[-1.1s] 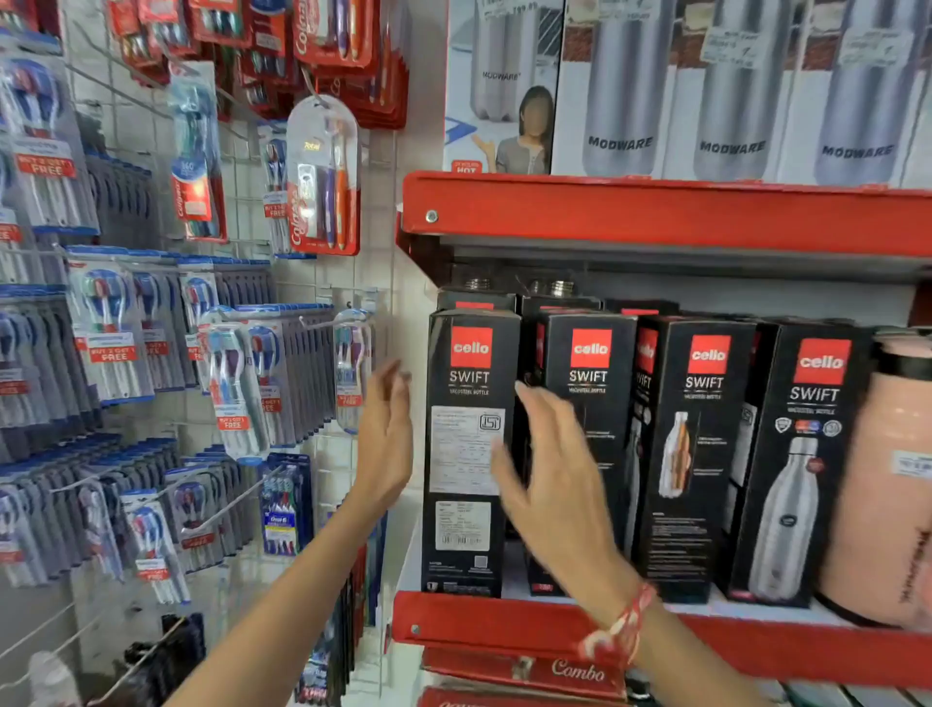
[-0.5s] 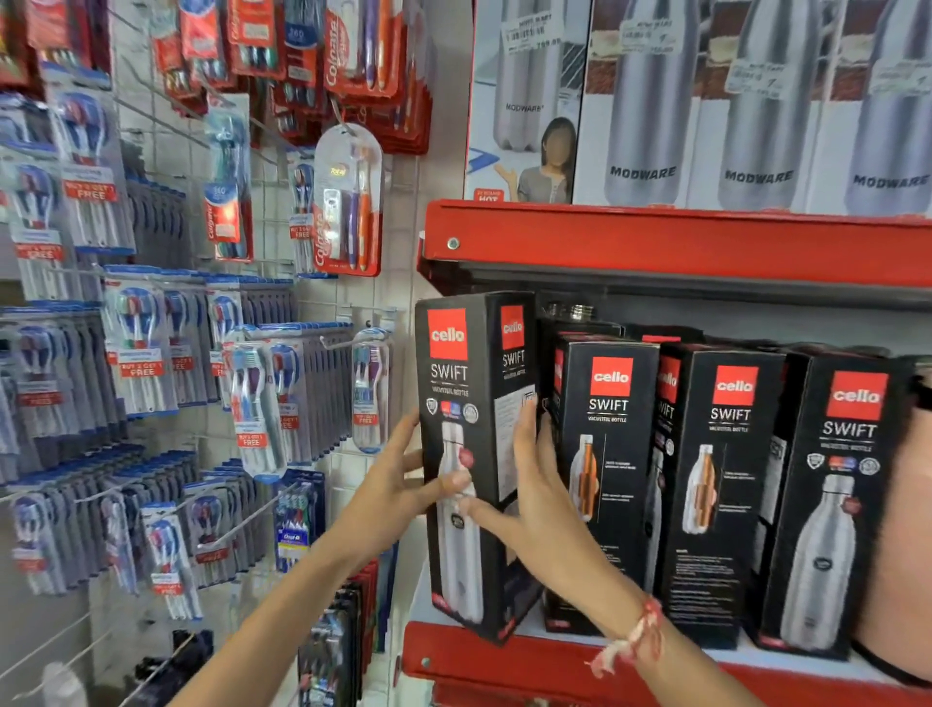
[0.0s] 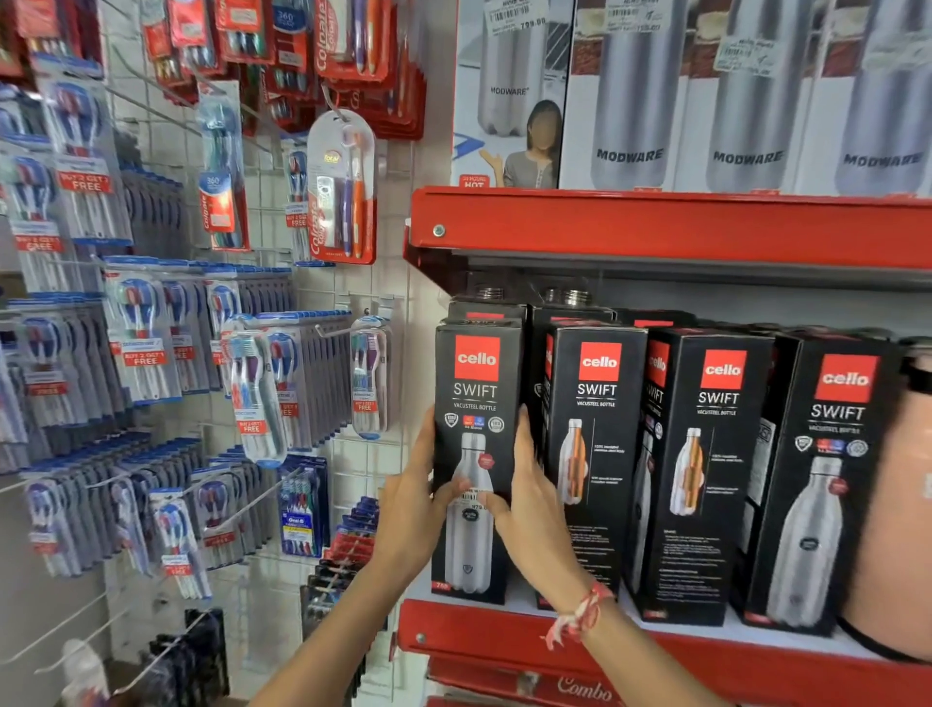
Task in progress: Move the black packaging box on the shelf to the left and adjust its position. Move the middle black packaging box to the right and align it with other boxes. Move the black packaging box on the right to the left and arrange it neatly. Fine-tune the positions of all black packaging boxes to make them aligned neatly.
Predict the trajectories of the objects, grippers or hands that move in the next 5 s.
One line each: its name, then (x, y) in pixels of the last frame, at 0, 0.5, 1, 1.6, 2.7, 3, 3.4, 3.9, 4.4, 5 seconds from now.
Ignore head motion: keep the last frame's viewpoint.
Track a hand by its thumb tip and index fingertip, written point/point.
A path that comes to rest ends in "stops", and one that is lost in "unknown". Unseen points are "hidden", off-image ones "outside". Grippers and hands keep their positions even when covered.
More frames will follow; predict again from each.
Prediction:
black Cello Swift bottle box: (590, 459) (596, 466) (667, 473) (601, 467) (588, 463) stops
black Cello Swift bottle box: (699, 475) (699, 475) (699, 475) (699, 475) (730, 468) (702, 465) stops
left hand: (463, 482)/(432, 402) (478, 466)/(447, 412) (606, 518)/(573, 418) (580, 502)/(539, 427) (743, 533)/(693, 438) (694, 513)/(650, 424) (683, 514)/(640, 433) (451, 463)/(438, 425) (389, 499)/(427, 464) (503, 537)/(520, 514)
right hand: (480, 493)/(518, 403) (533, 497)/(622, 419) (639, 525)/(711, 392) (607, 499)/(633, 405) (758, 530)/(813, 402) (728, 504)/(746, 400) (716, 506)/(732, 414) (526, 489)/(535, 440) (517, 507)/(521, 459) (635, 536)/(622, 508)

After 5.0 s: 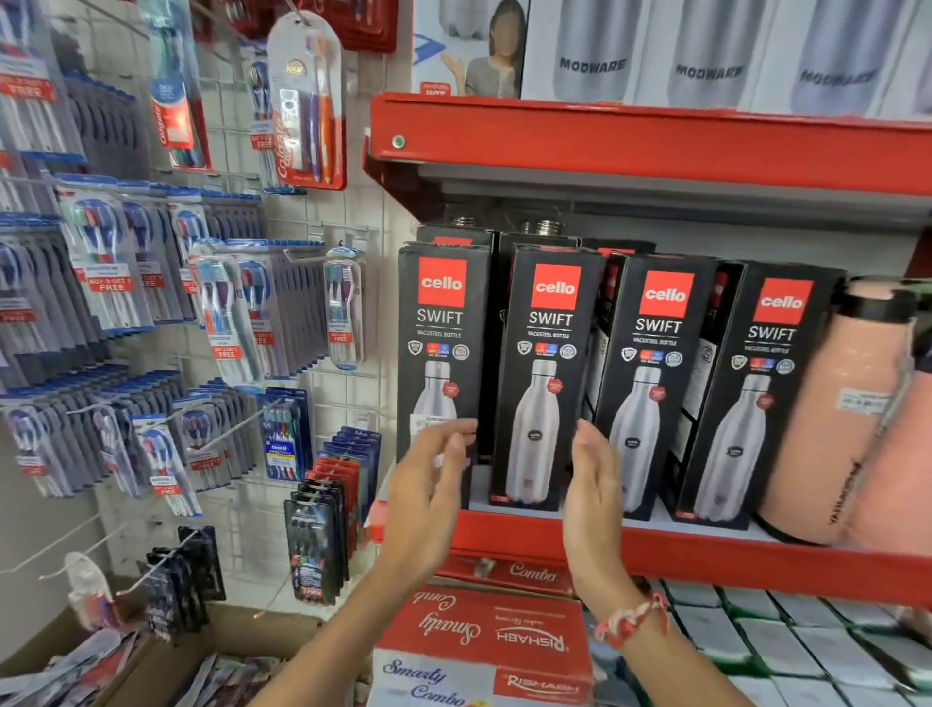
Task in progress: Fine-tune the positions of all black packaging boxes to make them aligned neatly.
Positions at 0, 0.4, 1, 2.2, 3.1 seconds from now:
left hand: (458, 435)/(476, 419) (505, 431)/(493, 438) (478, 447)/(484, 461) (587, 455)/(565, 464) (730, 441)/(676, 458)
right hand: (579, 438)/(571, 417) (587, 425)/(567, 436) (605, 441)/(564, 445) (693, 458)/(643, 462) (785, 474)/(766, 464)

